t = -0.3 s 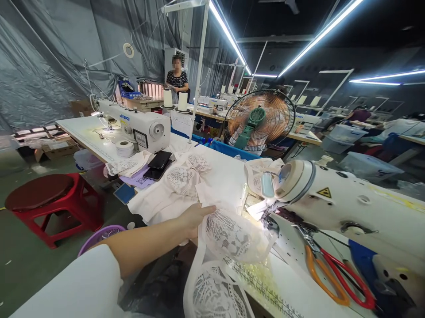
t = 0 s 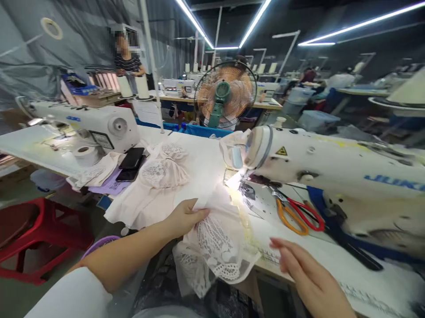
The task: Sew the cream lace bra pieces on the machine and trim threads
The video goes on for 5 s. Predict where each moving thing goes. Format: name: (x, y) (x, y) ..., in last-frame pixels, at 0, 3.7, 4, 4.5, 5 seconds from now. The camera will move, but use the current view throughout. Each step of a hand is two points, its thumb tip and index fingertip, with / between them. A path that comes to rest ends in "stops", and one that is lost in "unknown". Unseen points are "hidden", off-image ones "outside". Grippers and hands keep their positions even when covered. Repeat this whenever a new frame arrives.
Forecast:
cream lace bra: (209, 247) (236, 262) (236, 261) (236, 257) (233, 235)
left hand: (212, 211)/(214, 210) (240, 205)/(238, 195) (239, 206)/(239, 194) (238, 203)/(237, 196) (245, 216)/(234, 213)

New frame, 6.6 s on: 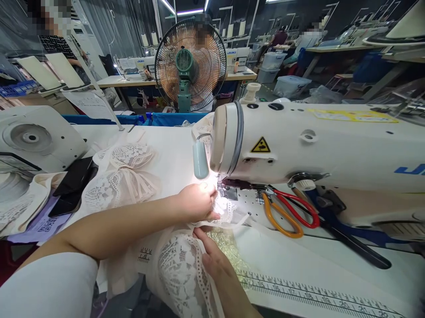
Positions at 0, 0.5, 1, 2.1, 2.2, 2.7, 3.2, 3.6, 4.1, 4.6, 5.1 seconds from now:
cream lace bra: (193, 243) (183, 239) (183, 242) (187, 220) (187, 218) (188, 208) (189, 211) (187, 208) (198, 218) (201, 216) (202, 214)
right hand: (203, 248)/(192, 227) (244, 219)/(228, 209) (232, 232)/(224, 229) (226, 221)/(217, 215) (227, 221)/(220, 217) (229, 218)/(226, 216) (229, 224)/(226, 222) (199, 247)/(194, 228) (220, 232)/(217, 218) (222, 225)/(218, 212) (223, 218)/(220, 205)

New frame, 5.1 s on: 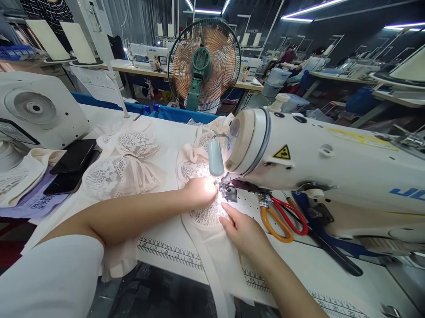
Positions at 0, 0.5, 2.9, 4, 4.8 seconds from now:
cream lace bra: (203, 210) (203, 201) (209, 155) (205, 152) (213, 138)
left hand: (215, 194)/(211, 195) (205, 231)/(204, 190) (217, 194)/(220, 193) (210, 203)/(213, 196) unknown
right hand: (224, 216)/(220, 204) (233, 234)/(221, 219) (229, 220)/(222, 209) (227, 234)/(224, 219) (227, 233)/(222, 222)

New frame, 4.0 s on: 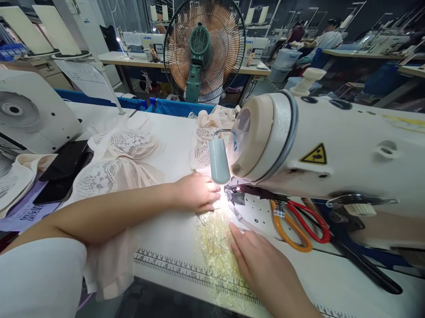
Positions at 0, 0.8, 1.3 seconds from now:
cream lace bra: (206, 150) (214, 133) (220, 122)
cream lace bra: (118, 162) (118, 162) (122, 170)

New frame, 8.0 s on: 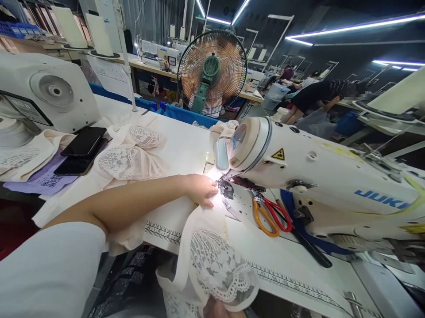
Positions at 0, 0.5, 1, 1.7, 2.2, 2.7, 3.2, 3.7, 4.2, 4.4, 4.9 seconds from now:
cream lace bra: (209, 265) (207, 254) (194, 237) (192, 229) (192, 220) (185, 224) (189, 212) (191, 198) (191, 190) (191, 189) (193, 182)
left hand: (212, 208)/(212, 198) (214, 208)/(210, 201) (221, 208)/(207, 207) (220, 215)/(214, 198) (213, 205)/(209, 193) (209, 217)/(217, 217) (211, 218)/(217, 215) (213, 197)/(216, 200) (215, 186)/(217, 189) (216, 183)/(216, 185) (215, 186)/(205, 185)

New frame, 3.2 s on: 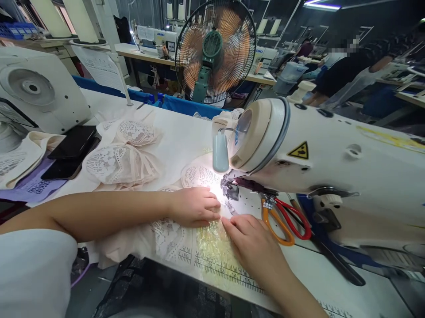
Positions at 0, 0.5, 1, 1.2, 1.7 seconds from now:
cream lace bra: (186, 216) (188, 201) (189, 191) (188, 190) (186, 185)
left hand: (210, 224)/(217, 220) (212, 200)/(217, 203) (215, 187)/(218, 189) (216, 183)/(217, 185) (213, 190)/(201, 189)
right hand: (235, 230)/(222, 222) (227, 220)/(222, 201) (227, 220)/(222, 199) (228, 220)/(222, 200) (213, 236)/(223, 205)

